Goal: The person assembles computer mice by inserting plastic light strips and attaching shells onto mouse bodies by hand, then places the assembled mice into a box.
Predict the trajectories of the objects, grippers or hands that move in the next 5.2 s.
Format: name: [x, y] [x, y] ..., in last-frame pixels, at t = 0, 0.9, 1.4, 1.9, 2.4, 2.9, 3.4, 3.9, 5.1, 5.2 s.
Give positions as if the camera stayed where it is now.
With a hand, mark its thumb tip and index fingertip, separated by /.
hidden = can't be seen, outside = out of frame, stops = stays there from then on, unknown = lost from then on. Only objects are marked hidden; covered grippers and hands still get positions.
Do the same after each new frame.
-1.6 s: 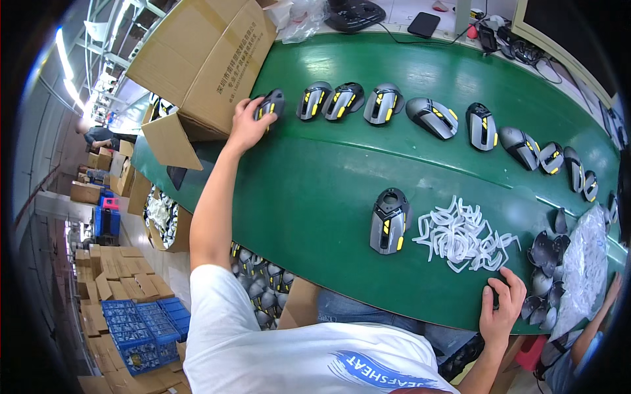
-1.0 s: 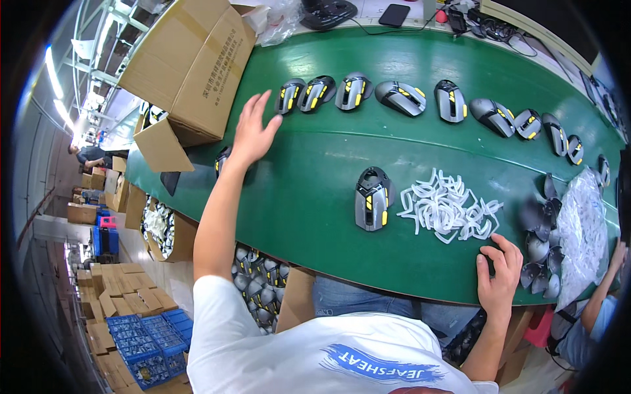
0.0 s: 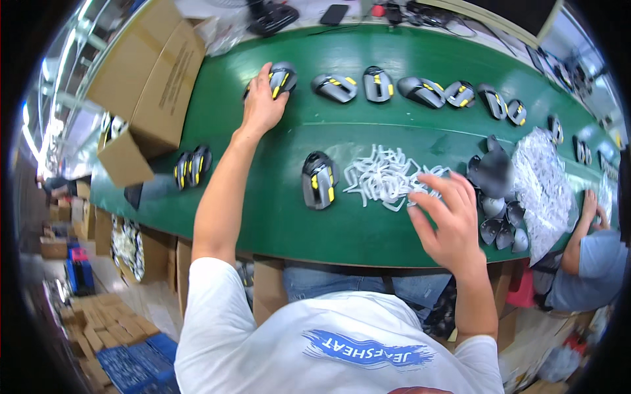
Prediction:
grey and yellow mouse with shell: [281, 80] [241, 319] [225, 310] [225, 310] hidden hidden hidden hidden hidden hidden
grey and yellow mouse with shell: [334, 87] [330, 64] [240, 278] [253, 306] [241, 322] hidden hidden hidden hidden hidden
grey and yellow mouse body: [237, 106] [237, 106] [237, 106] [237, 106] [237, 106] [237, 106] [248, 86] [269, 136] [368, 241] [367, 241]
translucent plastic light strip: hidden hidden hidden hidden hidden hidden hidden [414, 195] [384, 242] [386, 238]
left hand: [284, 93]/[266, 64] [252, 325]/[230, 312] [237, 315]/[212, 307] [231, 326]/[214, 312] [229, 321]/[228, 315] [231, 310]/[217, 303] [241, 95]/[229, 80] [279, 146]/[258, 112] [367, 257]/[375, 206] [368, 258]/[376, 206]
right hand: [417, 207]/[417, 194] [328, 67]/[325, 43] [264, 287]/[231, 250] [258, 313]/[244, 285] [268, 343]/[251, 328] [288, 324]/[279, 314] [348, 297]/[339, 280] [400, 213]/[412, 200] [378, 255]/[379, 237] [383, 252]/[381, 236]

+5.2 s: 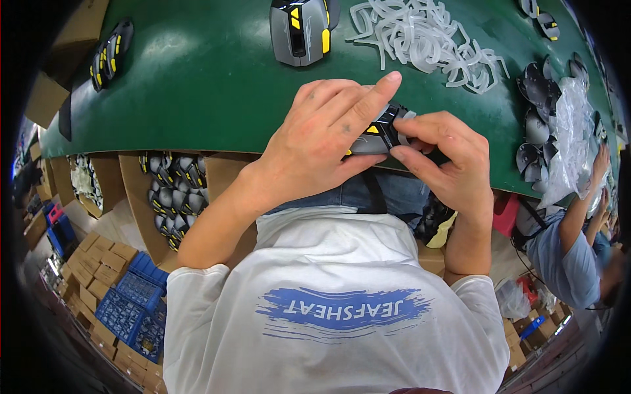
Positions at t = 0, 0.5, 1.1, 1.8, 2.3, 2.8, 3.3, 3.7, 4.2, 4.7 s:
grey and yellow mouse body: [375, 132] [372, 130] [367, 131] [363, 126] [374, 129] [383, 123] [365, 119] [365, 119] [370, 120] [377, 119]
grey curved mouse shell: hidden hidden hidden hidden [544, 187] [523, 160] [421, 168] [443, 137] [400, 131] [409, 141]
left hand: [367, 155]/[397, 77] [361, 152]/[399, 69] [364, 147]/[399, 65] [359, 148]/[398, 69] [354, 142]/[397, 80] [372, 144]/[393, 80] [395, 177]/[403, 175] [380, 151]/[395, 102] [358, 135]/[384, 79] [371, 129]/[385, 43]
right hand: [395, 151]/[397, 126] [422, 124]/[408, 108] [401, 147]/[382, 123] [420, 154]/[383, 138] [416, 159]/[395, 139] [513, 169]/[527, 146] [403, 185]/[426, 127] [417, 155]/[433, 95] [403, 138]/[390, 97] [438, 25]/outside

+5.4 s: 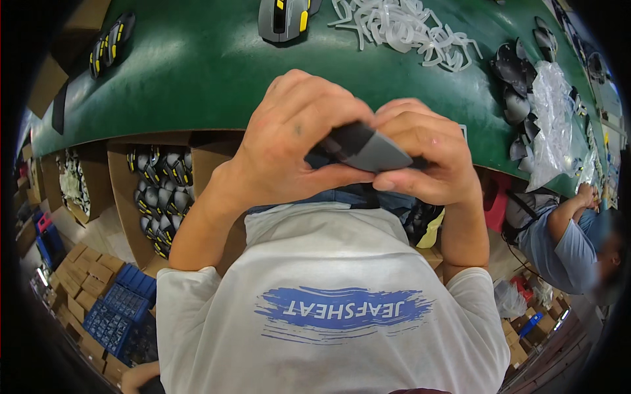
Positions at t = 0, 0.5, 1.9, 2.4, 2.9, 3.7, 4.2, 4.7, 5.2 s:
grey and yellow mouse body: [360, 148] [361, 138] [246, 194] [159, 202] [157, 257] hidden hidden hidden hidden
grey and yellow mouse body: hidden hidden outside outside outside outside outside [385, 103] [396, 106]
translucent plastic light strip: hidden hidden hidden hidden hidden [453, 78] [449, 90] [462, 85] [441, 94]
grey curved mouse shell: [381, 154] [393, 119] [234, 187] [149, 198] [154, 253] hidden hidden hidden hidden
left hand: [359, 166]/[372, 108] [358, 173]/[356, 82] [273, 204]/[204, 116] [169, 216]/[141, 203] [162, 253]/[144, 259] outside outside [349, 129]/[391, 70] [364, 124]/[409, 71]
right hand: [373, 184]/[378, 152] [437, 103]/[394, 122] [302, 197]/[289, 180] [357, 181]/[353, 162] [378, 120]/[377, 113] [436, 117]/[435, 89] [452, 115]/[454, 99] [466, 100]/[473, 88] [448, 115]/[455, 115]

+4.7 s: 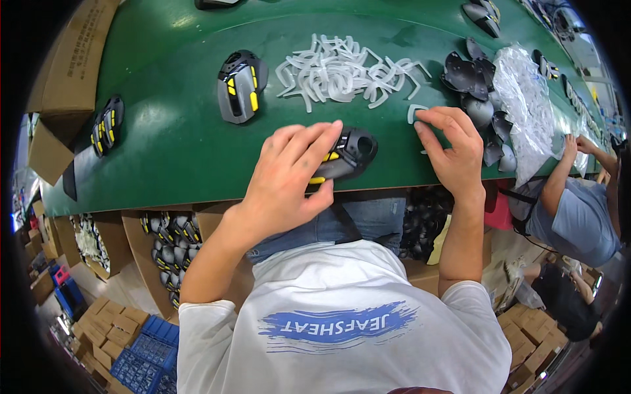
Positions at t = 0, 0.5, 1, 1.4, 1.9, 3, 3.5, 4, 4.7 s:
grey and yellow mouse body: [340, 155] [352, 153] [346, 153] [346, 153] [353, 151] [357, 146] [348, 142] [333, 150] [336, 129]
translucent plastic light strip: [414, 111] [393, 128] [372, 149] [371, 155] hidden hidden hidden hidden hidden
grey curved mouse shell: hidden hidden hidden hidden hidden [493, 148] [400, 167] [420, 172] [354, 131]
left hand: [317, 183]/[336, 125] [330, 175]/[353, 119] [327, 175]/[353, 117] [326, 172]/[351, 115] [335, 170]/[354, 110] [343, 170]/[349, 109] [378, 196]/[384, 184] [366, 187]/[381, 164] [354, 160]/[346, 100]
right hand: [421, 125]/[423, 112] [403, 147]/[410, 145] [383, 146]/[378, 135] [379, 159]/[366, 145] [379, 174]/[365, 148] [485, 161]/[487, 144] [384, 201]/[392, 138] [433, 203]/[410, 129] [367, 162]/[355, 135]

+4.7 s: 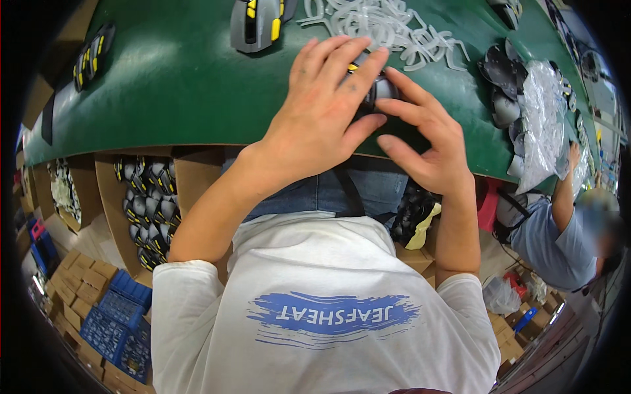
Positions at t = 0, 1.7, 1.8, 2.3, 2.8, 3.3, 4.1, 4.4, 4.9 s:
grey and yellow mouse body: [365, 83] [376, 92] [369, 91] [370, 101] [349, 137] [352, 207] [340, 252] [346, 230] [302, 211]
grey curved mouse shell: [385, 91] [399, 92] [399, 93] [396, 99] [378, 149] [370, 213] [358, 273] [378, 225] [338, 199]
left hand: [376, 123]/[389, 53] [378, 119]/[378, 46] [373, 114]/[364, 37] [379, 130]/[366, 58] [357, 146]/[352, 89] [344, 243]/[342, 220] [339, 286]/[330, 266] [344, 253]/[355, 205] [330, 253]/[298, 166]
right hand: [390, 128]/[389, 94] [457, 10]/outside [406, 3]/outside [411, 96]/[397, 57] [396, 179]/[393, 129] [357, 251]/[366, 223] [342, 286]/[350, 272] [380, 187]/[358, 213] [331, 210]/[316, 173]

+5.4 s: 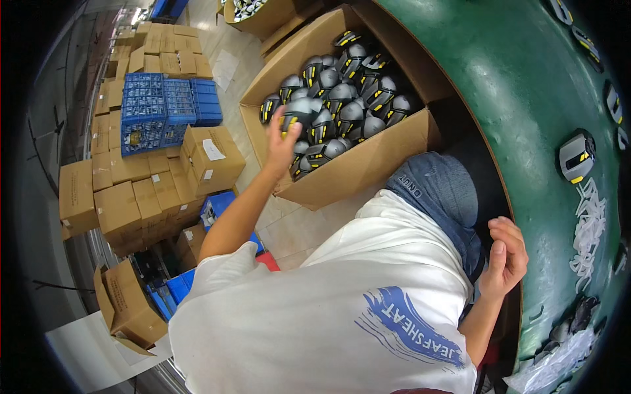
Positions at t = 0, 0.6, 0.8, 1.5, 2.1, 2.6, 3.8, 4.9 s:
grey and yellow mouse body: [298, 116] [271, 115] hidden hidden hidden hidden hidden hidden
grey and yellow mouse body: hidden hidden hidden outside [514, 1] [514, 1] hidden hidden
grey and yellow mouse with shell: hidden hidden hidden hidden hidden hidden [271, 116] [288, 141]
left hand: [301, 126]/[290, 109] [277, 117]/[260, 98] [323, 44]/[313, 18] unknown
right hand: [494, 242]/[491, 233] [480, 278]/[489, 268] [523, 309]/[533, 304] [530, 298]/[546, 290] [532, 298]/[547, 291] [531, 295]/[547, 289] [566, 289]/[578, 277] [553, 291]/[563, 281]

